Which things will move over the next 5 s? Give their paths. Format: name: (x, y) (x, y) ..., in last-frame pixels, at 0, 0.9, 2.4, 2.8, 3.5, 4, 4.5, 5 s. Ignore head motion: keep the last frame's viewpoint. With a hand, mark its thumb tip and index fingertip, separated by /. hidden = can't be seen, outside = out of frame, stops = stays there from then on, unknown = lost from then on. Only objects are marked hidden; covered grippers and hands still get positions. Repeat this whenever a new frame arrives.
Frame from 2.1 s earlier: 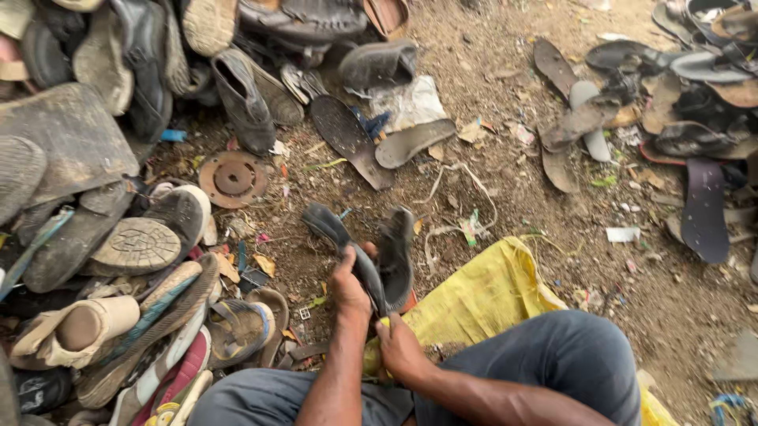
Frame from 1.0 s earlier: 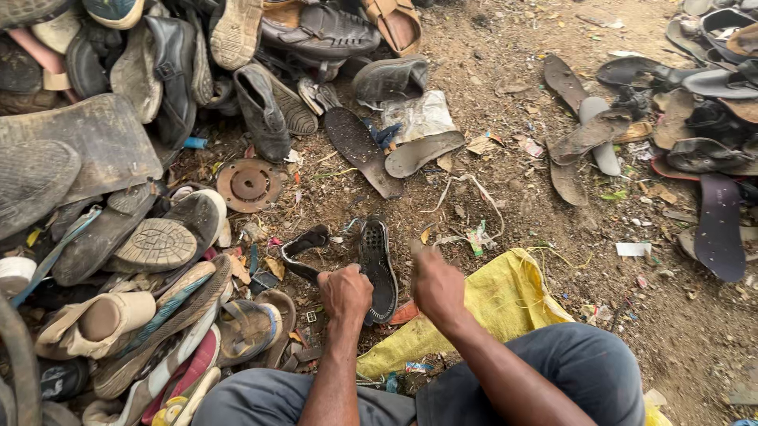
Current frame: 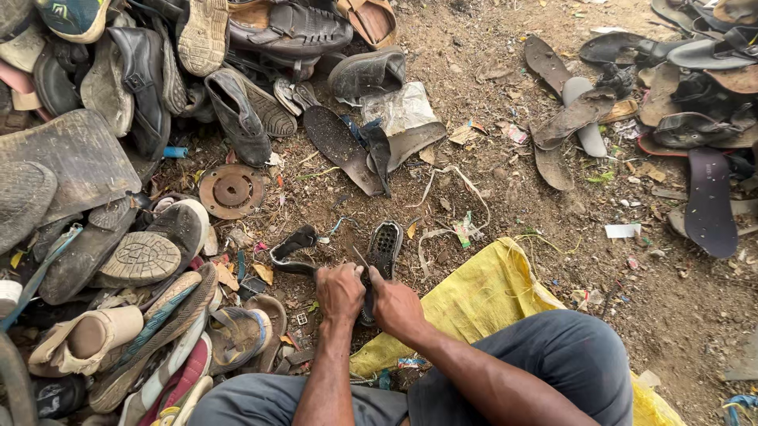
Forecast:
black shoe sole with grid heel: (381, 263) (370, 264) (381, 276) (378, 269) (387, 268) (354, 240) stops
black shoe upper strip: (293, 252) (295, 250) (299, 249) (302, 240) (294, 255) (299, 263) (287, 264) (280, 254)
yellow-handled knife: (365, 266) (373, 295) (376, 333) (368, 322) (374, 310) (374, 284) (362, 292) hidden
left hand: (355, 267)/(354, 281) (358, 254)/(347, 269) (360, 262)/(356, 274) (365, 260)/(360, 270) (349, 296)/(333, 271) (338, 283)/(337, 261) (353, 264)/(330, 260) (356, 258)/(327, 260)
right hand: (376, 289)/(373, 268) (380, 302)/(374, 285) (379, 337)/(372, 322) (376, 326)/(368, 315) (382, 314)/(370, 300) (385, 288)/(373, 272) (378, 300)/(361, 289) (367, 311)/(369, 308)

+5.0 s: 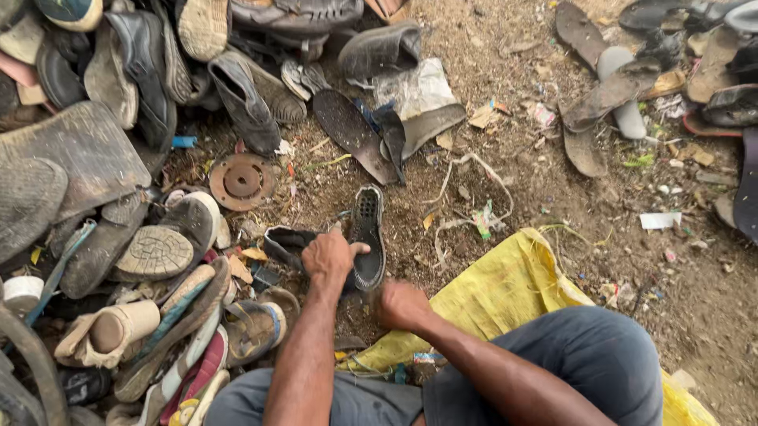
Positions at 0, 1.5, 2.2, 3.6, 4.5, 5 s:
yellow-handled knife: hidden (375, 161) hidden (412, 235) (403, 256) (421, 259)
beige sandal with perforated sole: (109, 333) (109, 333) (109, 333) (103, 326) (155, 274) (385, 255)
left hand: (368, 250)/(338, 252) (366, 265)/(352, 271) (369, 255)/(371, 254) (89, 317)/(65, 340) (163, 298)/(137, 294) (384, 284)/(349, 240)
right hand: (379, 304)/(381, 301) (374, 181)/(396, 175) (516, 142)/(513, 146) (405, 242)/(409, 241) (417, 256)/(420, 249) (393, 248)/(388, 242)

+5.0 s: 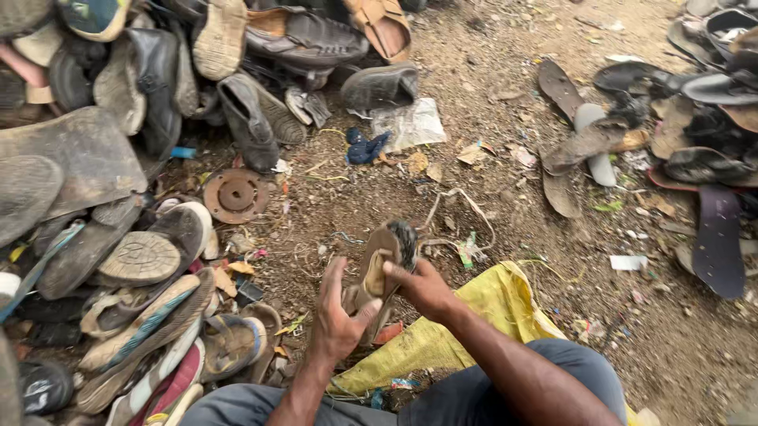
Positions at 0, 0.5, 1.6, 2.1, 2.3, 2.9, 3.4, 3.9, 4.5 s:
yellow-handled knife: (414, 284) (439, 290) (405, 265) (415, 279) stops
beige sandal with perforated sole: (377, 278) (370, 288) (302, 295) (349, 285) (350, 283) (353, 286) (356, 288) (287, 263) (177, 255)
beige sandal upper with footbed: hidden hidden hidden hidden hidden hidden hidden (339, 308) (521, 176)
left hand: (377, 305)/(346, 260) (381, 285)/(349, 253) (244, 262)/(259, 270) (338, 268)/(329, 261) (352, 286)/(330, 281) (345, 288)/(337, 289) (356, 299)/(332, 274) (241, 233)/(236, 238) (105, 274)/(125, 273)
right hand: (387, 271)/(382, 265) (386, 285)/(369, 280) (416, 279)/(420, 272) (355, 309)/(361, 324) (361, 301)/(360, 319) (357, 317)/(357, 312) (369, 316)/(362, 292) (358, 344)/(345, 322) (517, 234)/(521, 232)

